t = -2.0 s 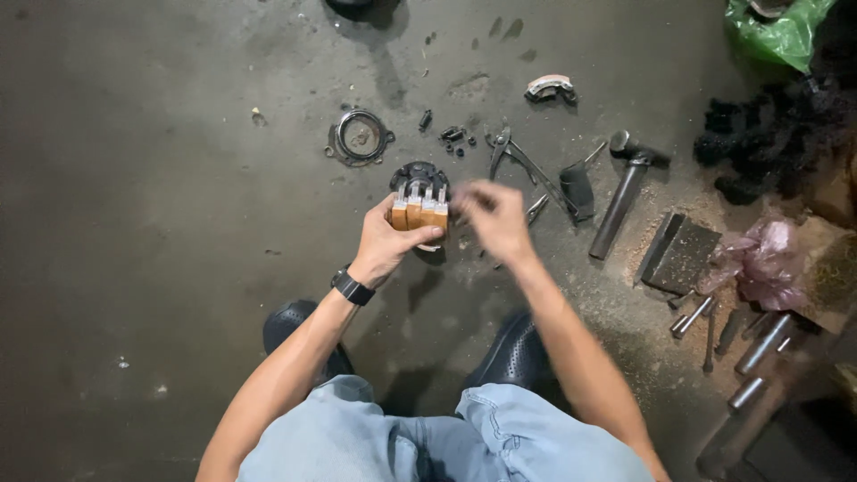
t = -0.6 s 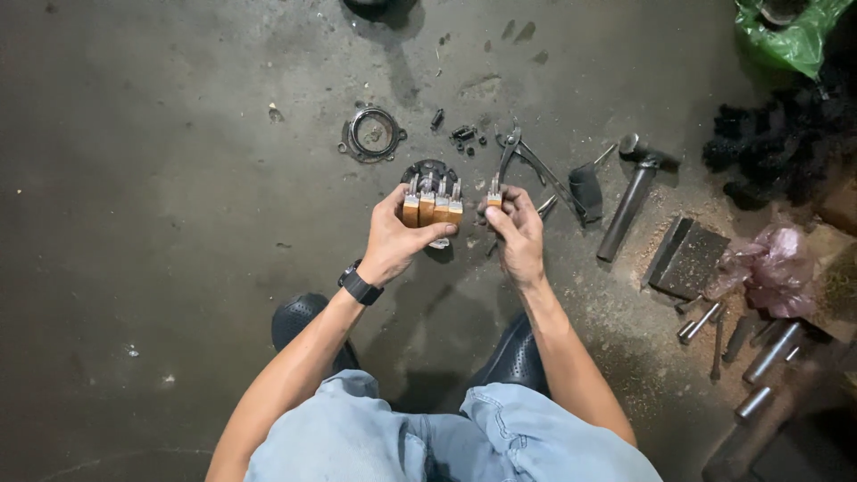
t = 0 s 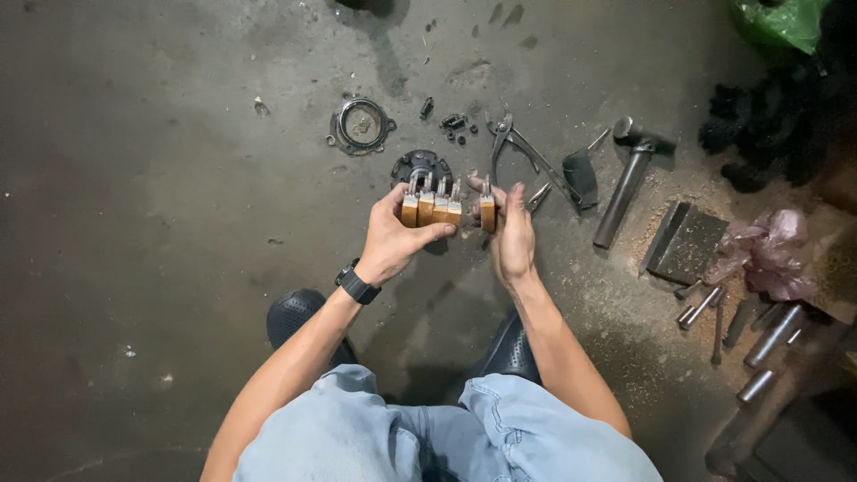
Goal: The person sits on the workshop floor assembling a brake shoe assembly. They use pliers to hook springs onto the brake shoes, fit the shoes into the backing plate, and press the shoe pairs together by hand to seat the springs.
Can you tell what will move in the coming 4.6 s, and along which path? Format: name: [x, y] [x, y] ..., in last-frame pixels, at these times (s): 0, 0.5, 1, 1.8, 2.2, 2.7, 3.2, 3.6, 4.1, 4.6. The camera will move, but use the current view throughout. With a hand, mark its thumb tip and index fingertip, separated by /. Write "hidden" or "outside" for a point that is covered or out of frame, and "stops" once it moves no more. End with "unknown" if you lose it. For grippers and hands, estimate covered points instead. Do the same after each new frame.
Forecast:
curved brake shoe with pale worn lining: [487, 210] [476, 211] [515, 155] [561, 73] stops
orange-lined brake shoe: [441, 208] [440, 209] [439, 208] hidden hidden hidden hidden [437, 253] stops
brake shoe with broad orange lining: [454, 210] [454, 210] [452, 209] [428, 239] [430, 244] [433, 251] [439, 253] [527, 196] [538, 214] [532, 221]
left hand: [451, 228]/[435, 196] [450, 229]/[435, 199] [447, 224]/[426, 199] [413, 209]/[447, 219] [422, 209]/[450, 233] [427, 217]/[456, 236] [435, 219]/[457, 244] [438, 221]/[464, 245] [437, 222]/[459, 250] [439, 221]/[462, 243]
right hand: [525, 188]/[475, 181] [495, 195]/[466, 186] [501, 161]/[504, 155] [454, 248]/[448, 207] [445, 257]/[450, 217] [434, 276]/[433, 215] [440, 269]/[434, 224] [522, 218]/[525, 179] [543, 226]/[534, 191] [536, 229]/[525, 200]

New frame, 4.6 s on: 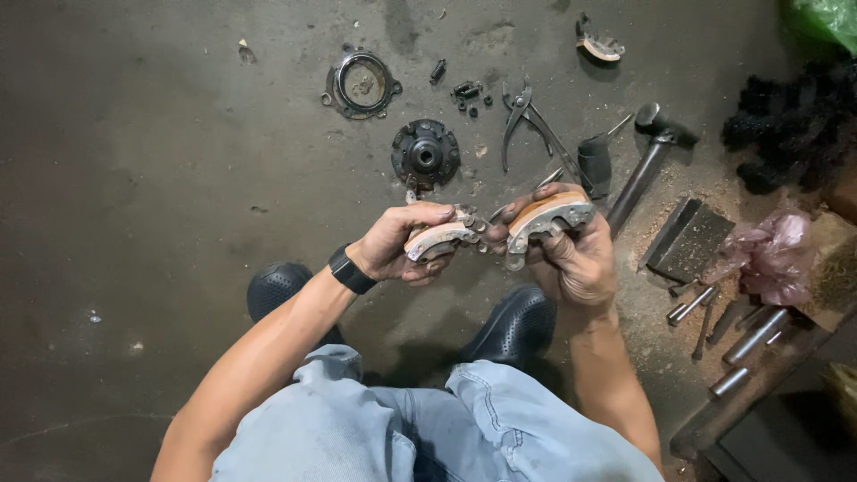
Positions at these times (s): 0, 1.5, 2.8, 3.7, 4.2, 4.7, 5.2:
silver brake shoe with orange lining: hidden hidden [407, 185] [416, 188] [406, 171] [419, 154] [370, 103]
orange-lined brake shoe: hidden hidden [433, 179] [508, 51] outside [554, 4] [554, 4]
orange-lined brake shoe: [441, 240] [435, 233] [449, 180] [522, 47] outside outside outside
brake shoe with broad orange lining: [549, 218] [530, 238] [545, 192] [472, 167] outside outside outside
left hand: [442, 204]/[465, 231] [436, 199]/[459, 223] [447, 197]/[446, 182] [426, 173]/[449, 171] [353, 107]/[459, 151] [422, 162]/[450, 150] [380, 119]/[371, 86]
right hand: [553, 228]/[543, 194] [547, 250]/[511, 185] [540, 198]/[552, 175] [457, 176]/[480, 140] [534, 14]/outside [534, 88]/[542, 61] [420, 232]/[428, 195]

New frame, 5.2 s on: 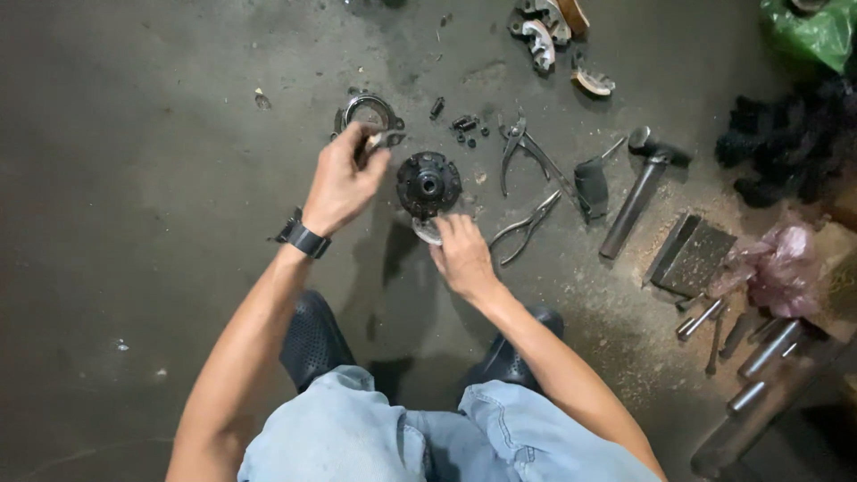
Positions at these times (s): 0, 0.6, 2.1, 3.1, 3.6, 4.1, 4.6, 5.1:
curved metal brake shoe with orange lining: [427, 232] [442, 231] [456, 238] [476, 217] [464, 223] [468, 222] [481, 145] [498, 71]
silver brake shoe with orange lining: [379, 139] hidden hidden [448, 219] [450, 224] [453, 221] [467, 136] outside
left hand: [388, 153]/[379, 125] [420, 195]/[433, 181] [423, 197]/[429, 180] [454, 233]/[459, 197] [459, 238]/[462, 211] [459, 239]/[460, 210] [464, 169]/[462, 140] [484, 66]/[479, 30]
right hand: [430, 252]/[435, 218] [441, 238]/[443, 206] [453, 250]/[449, 217] [481, 225]/[490, 196] [478, 210]/[489, 180] [506, 190]/[492, 202] [476, 168]/[483, 147] [489, 104]/[496, 86]

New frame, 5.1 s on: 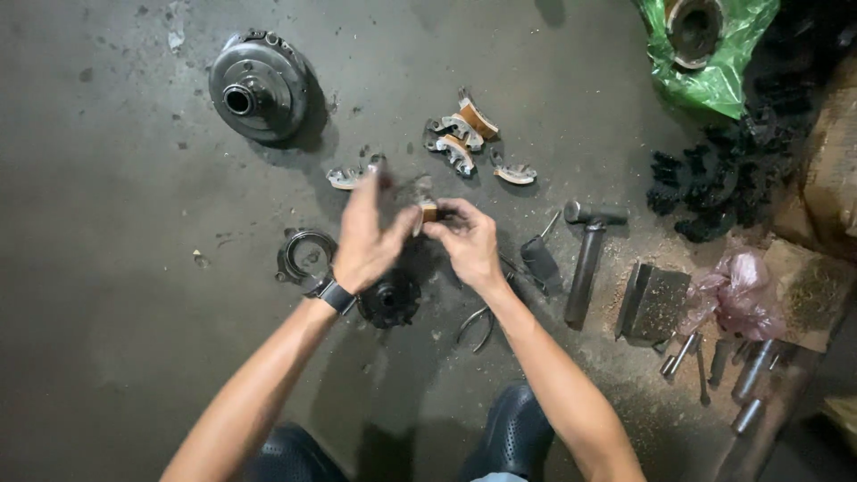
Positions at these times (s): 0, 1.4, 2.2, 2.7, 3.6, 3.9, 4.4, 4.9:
curved metal brake shoe with orange lining: [427, 209] [393, 231] [396, 244] [388, 239] [381, 235] [382, 242] [394, 256] [369, 243]
orange-lined brake shoe: [455, 153] [410, 227] [413, 242] [404, 237] [397, 231] [398, 238] [409, 252] [384, 240]
orange-lined brake shoe: [459, 130] [459, 130] [459, 130] [456, 120] [413, 230] [412, 238] [421, 254] [396, 237]
left hand: [414, 207]/[403, 175] [410, 244]/[416, 217] [415, 261]/[424, 241] [408, 252]/[416, 233] [399, 245]/[404, 228] [399, 252]/[402, 233] [416, 271]/[415, 245] [395, 258]/[390, 236]
right hand: [430, 226]/[435, 207] [422, 249]/[423, 235] [462, 157]/[468, 129] [457, 143]/[471, 112] [416, 250]/[426, 233] [415, 257]/[422, 238] [427, 202]/[426, 207] [462, 141]/[468, 118]

